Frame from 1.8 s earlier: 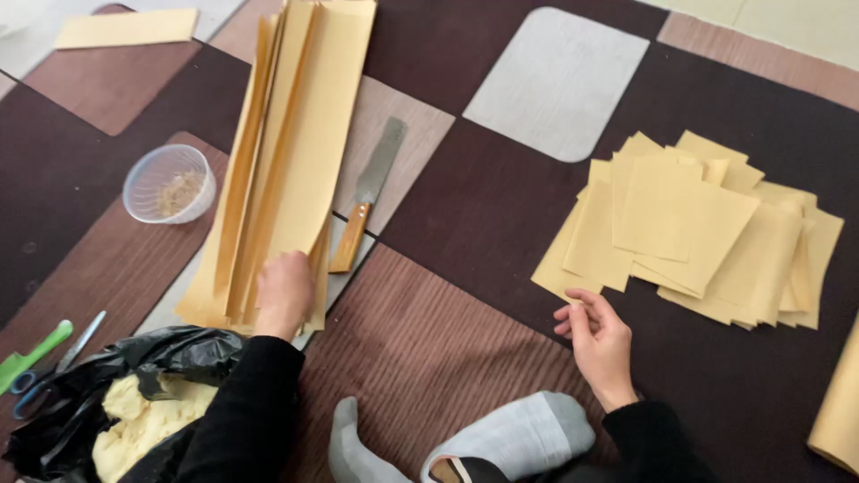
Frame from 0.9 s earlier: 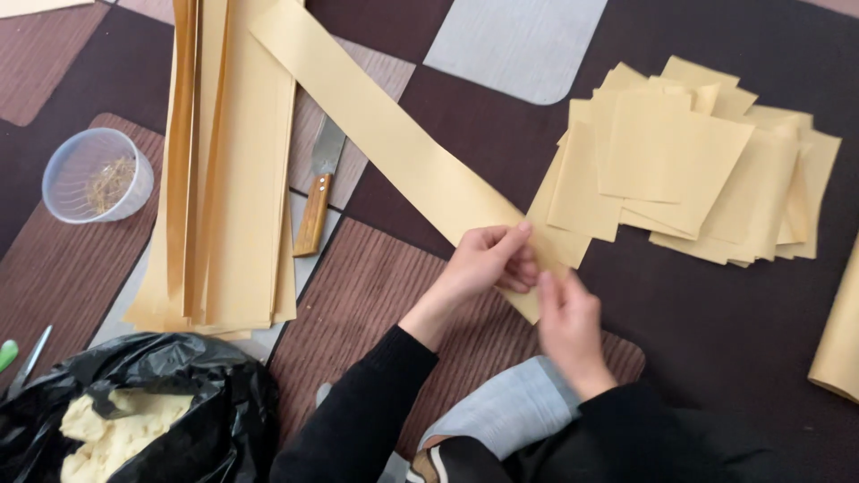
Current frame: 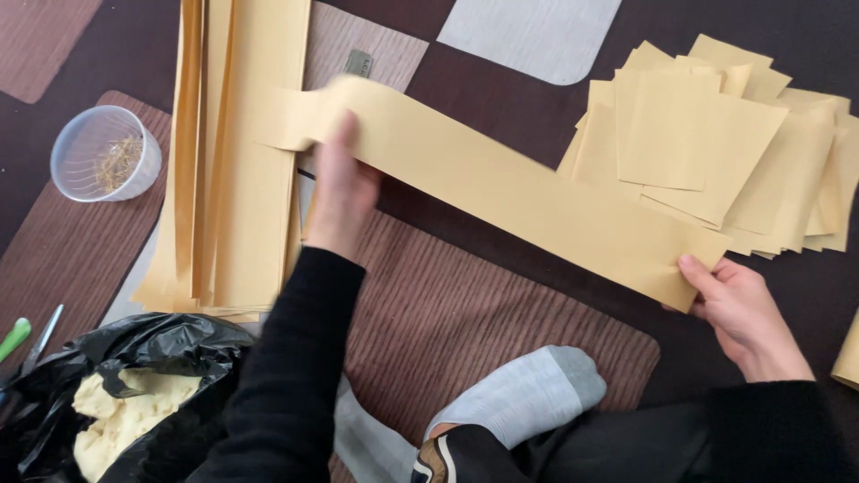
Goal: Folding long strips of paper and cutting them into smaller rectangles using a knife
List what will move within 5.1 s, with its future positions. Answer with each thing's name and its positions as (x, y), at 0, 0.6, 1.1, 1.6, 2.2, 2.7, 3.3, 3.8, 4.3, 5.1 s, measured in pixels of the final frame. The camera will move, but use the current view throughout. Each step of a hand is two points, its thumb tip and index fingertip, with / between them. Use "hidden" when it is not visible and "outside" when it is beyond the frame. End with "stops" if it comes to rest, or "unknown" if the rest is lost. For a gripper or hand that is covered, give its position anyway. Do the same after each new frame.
tan paper strip: (490, 181) (467, 193) (517, 242) (518, 243) (519, 244) (520, 244) (527, 246) (541, 250) (540, 252) (617, 290)
left hand: (345, 120)/(353, 110) (492, 216)/(508, 169) (522, 269)/(527, 229) (525, 268)/(532, 228) (527, 268)/(535, 228) (528, 268)/(536, 229) (531, 270)/(536, 229) (491, 260)/(491, 215) (438, 242)/(432, 200) (515, 279)/(516, 234)
right hand: (688, 261)/(675, 271) (631, 272)/(621, 272) (631, 268)/(624, 269) (623, 269)/(621, 272) (626, 270)/(624, 273) (628, 271)/(624, 274) (642, 273)/(640, 276) (663, 280)/(654, 287) (661, 279)/(653, 289) (663, 276)/(664, 248)

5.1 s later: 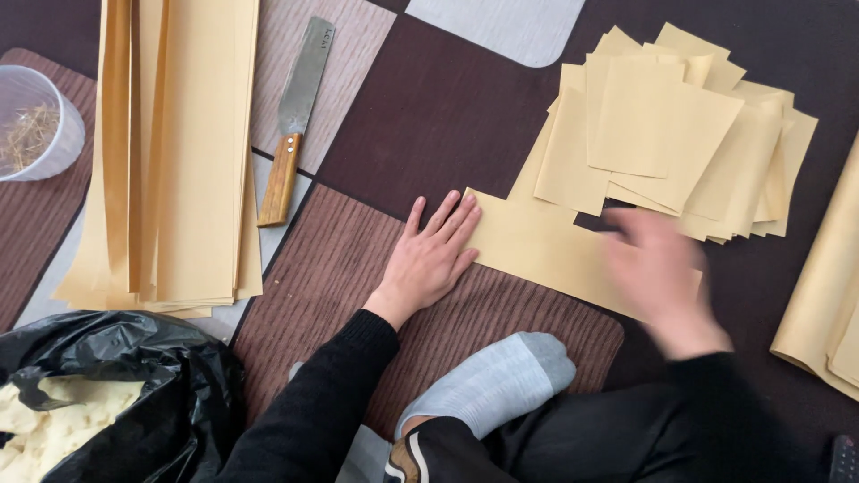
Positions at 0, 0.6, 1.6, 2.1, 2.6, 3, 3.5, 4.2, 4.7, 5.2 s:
tan paper strip: (574, 258) (579, 254) (580, 258) (581, 258) (582, 257) (581, 257) (576, 257) (588, 275) (595, 281) (575, 281)
left hand: (477, 251)/(476, 206) (472, 251)/(474, 207) (459, 293)/(465, 247) (459, 295)/(466, 249) (462, 250)/(476, 210) (457, 262)/(473, 235) (450, 274)/(457, 257) (481, 250)/(464, 237) (492, 251)/(473, 232) (492, 224)/(491, 214)
right hand: (615, 242)/(614, 215) (485, 232)/(478, 206) (484, 234)/(469, 209) (488, 219)/(476, 194) (491, 222)/(476, 194) (493, 221)/(478, 194) (508, 237)/(514, 189) (510, 241)/(526, 185) (512, 257)/(523, 207) (527, 241)/(544, 234)

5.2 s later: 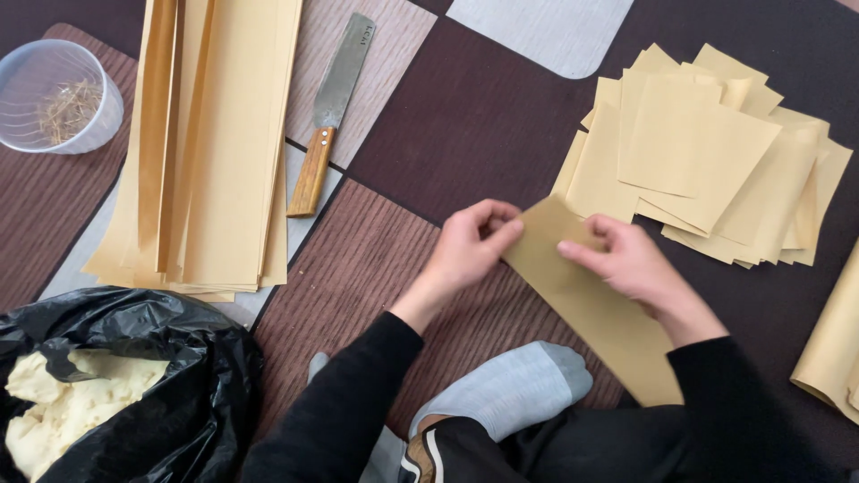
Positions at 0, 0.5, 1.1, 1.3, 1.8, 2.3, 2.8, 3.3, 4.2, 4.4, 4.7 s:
tan paper strip: (597, 298) (587, 293) (621, 283) (629, 282) (647, 279) (646, 280) (651, 279) (643, 280) (615, 286) (623, 286) (626, 286)
knife with wooden handle: (330, 115) (330, 115) (350, 125) (428, 194) (435, 232) (439, 234) (439, 234) (444, 234) (496, 229) (464, 230) (460, 231)
left hand: (520, 233)/(519, 223) (462, 201)/(458, 201) (341, 174)/(317, 135) (408, 227)/(386, 211) (410, 262)/(390, 234) (410, 262)/(394, 234) (412, 262)/(395, 236) (415, 261)/(398, 234) (466, 255)/(449, 226) (436, 255)/(419, 225) (429, 257)/(417, 228)
right hand: (552, 253)/(567, 248) (568, 274)/(575, 278) (624, 255)/(623, 266) (635, 251)/(625, 257) (657, 248)/(640, 244) (658, 250)/(639, 244) (663, 248)/(643, 245) (649, 250)/(634, 251) (614, 265)/(607, 269) (625, 265)/(619, 267) (627, 262)/(619, 261)

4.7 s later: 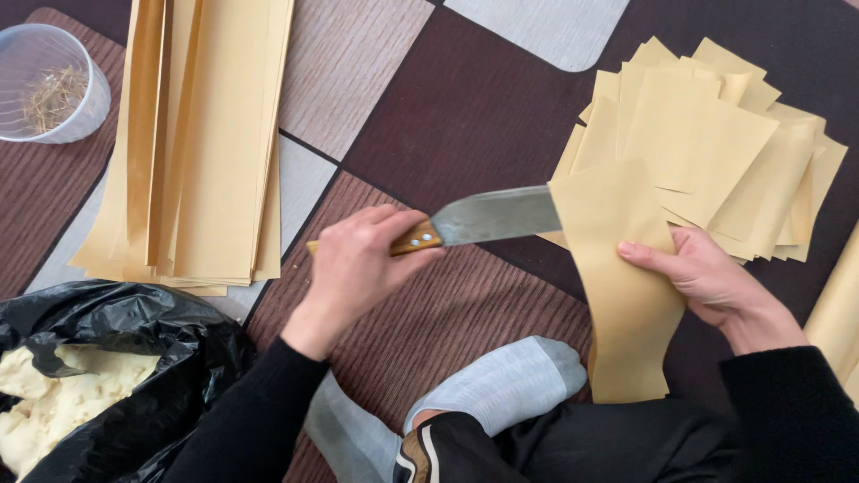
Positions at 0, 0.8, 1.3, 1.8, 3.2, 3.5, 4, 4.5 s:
tan paper strip: (625, 278) (621, 278) (620, 279) (613, 278) (630, 279) (606, 279) (628, 284) (609, 283)
knife with wooden handle: (464, 221) (464, 221) (493, 218) (510, 218) (468, 214) (531, 217) (477, 216) (529, 214)
left hand: (431, 248)/(419, 219) (432, 246)/(419, 216) (461, 244)/(446, 210) (479, 245)/(462, 211) (433, 242)/(422, 209) (492, 242)/(477, 210) (442, 244)/(431, 211) (490, 236)/(476, 204)
right hand: (627, 254)/(619, 254) (626, 258)/(619, 259) (621, 263)/(614, 266) (611, 260)/(603, 268) (636, 259)/(630, 266) (607, 263)/(600, 271) (630, 268)/(630, 273) (609, 271)/(601, 274)

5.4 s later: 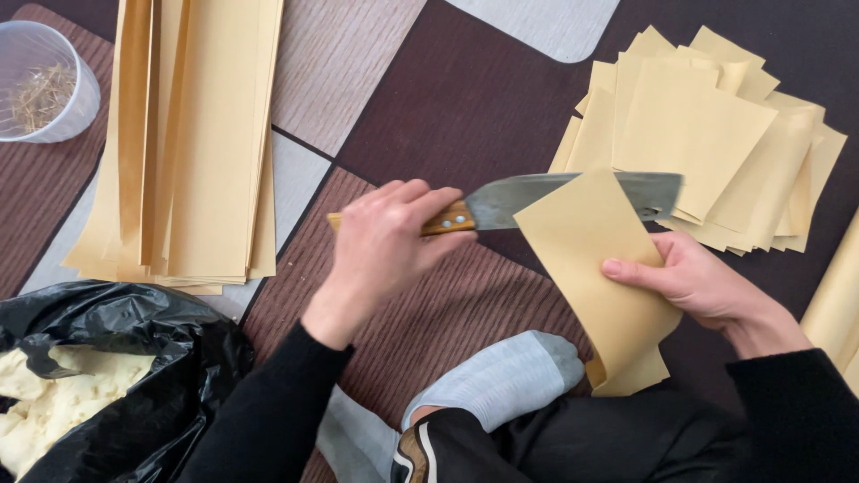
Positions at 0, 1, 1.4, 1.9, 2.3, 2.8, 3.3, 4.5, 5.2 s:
tan paper strip: (608, 282) (603, 288) (591, 265) (581, 236) (505, 191) (486, 224) (513, 233) (517, 237) (517, 240)
knife with wooden handle: (503, 205) (457, 172) (345, 159) stops
left hand: (464, 230)/(451, 193) (424, 207)/(408, 173) (344, 187)/(319, 177) (477, 208)/(461, 157) (443, 145)/(450, 151) (434, 176)/(425, 136) (535, 275)/(546, 231) (471, 239)/(478, 198) (469, 241)/(479, 204)
right hand: (612, 272)/(604, 274) (608, 281)/(609, 293) (591, 220)/(594, 218) (593, 183)/(583, 189) (562, 249)/(566, 252) (571, 251)/(571, 259) (568, 252)/(562, 257) (568, 254)/(568, 259) (567, 258)/(572, 263)

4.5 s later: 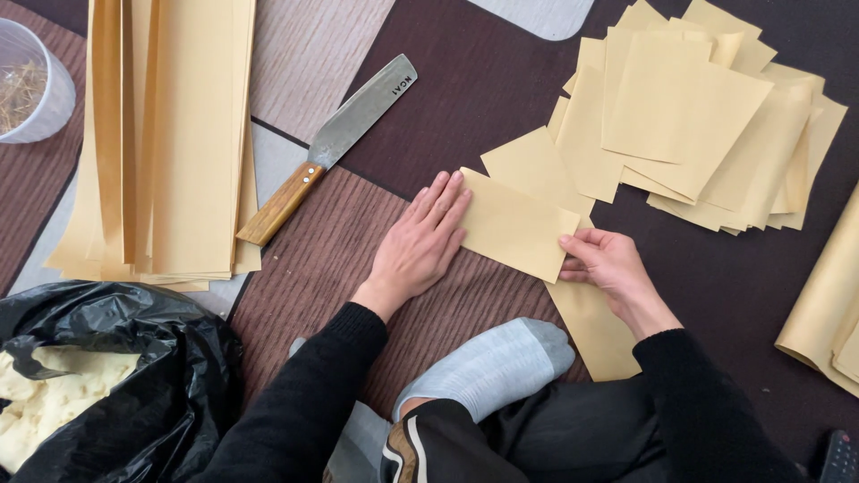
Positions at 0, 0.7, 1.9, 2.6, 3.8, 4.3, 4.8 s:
left hand: (462, 230)/(469, 188) (461, 232)/(470, 194) (463, 234)/(471, 196) (465, 234)/(471, 195) (474, 239)/(473, 196) (459, 279)/(461, 236) (456, 282)/(458, 238)
right hand: (563, 240)/(564, 244) (563, 244)/(568, 249) (564, 241)/(567, 250) (564, 242)/(568, 249) (494, 226)/(479, 191) (493, 229)/(481, 190) (479, 239)/(459, 199)

